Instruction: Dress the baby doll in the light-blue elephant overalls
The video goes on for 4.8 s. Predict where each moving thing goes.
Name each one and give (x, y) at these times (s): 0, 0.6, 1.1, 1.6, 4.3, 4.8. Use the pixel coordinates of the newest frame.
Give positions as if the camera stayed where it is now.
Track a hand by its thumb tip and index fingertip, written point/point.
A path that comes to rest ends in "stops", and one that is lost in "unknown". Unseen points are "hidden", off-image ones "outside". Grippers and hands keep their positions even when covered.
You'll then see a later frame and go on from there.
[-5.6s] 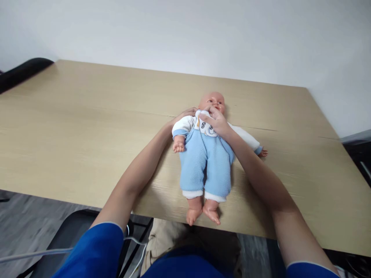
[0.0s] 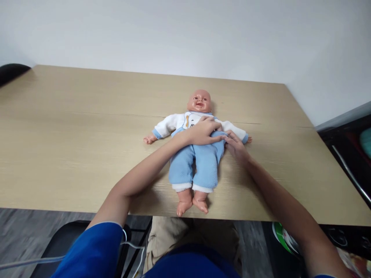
light-blue elephant overalls: (196, 158) (196, 159) (195, 159) (193, 157) (159, 141) (165, 141)
left hand: (224, 139)/(219, 136) (225, 137)/(229, 124) (220, 129)/(224, 121) (213, 112)/(212, 105) unknown
right hand: (223, 135)/(224, 140) (234, 139)/(238, 131) (249, 136)/(244, 123) (211, 134)/(210, 135) (184, 134)/(191, 137) (194, 134)/(195, 131)

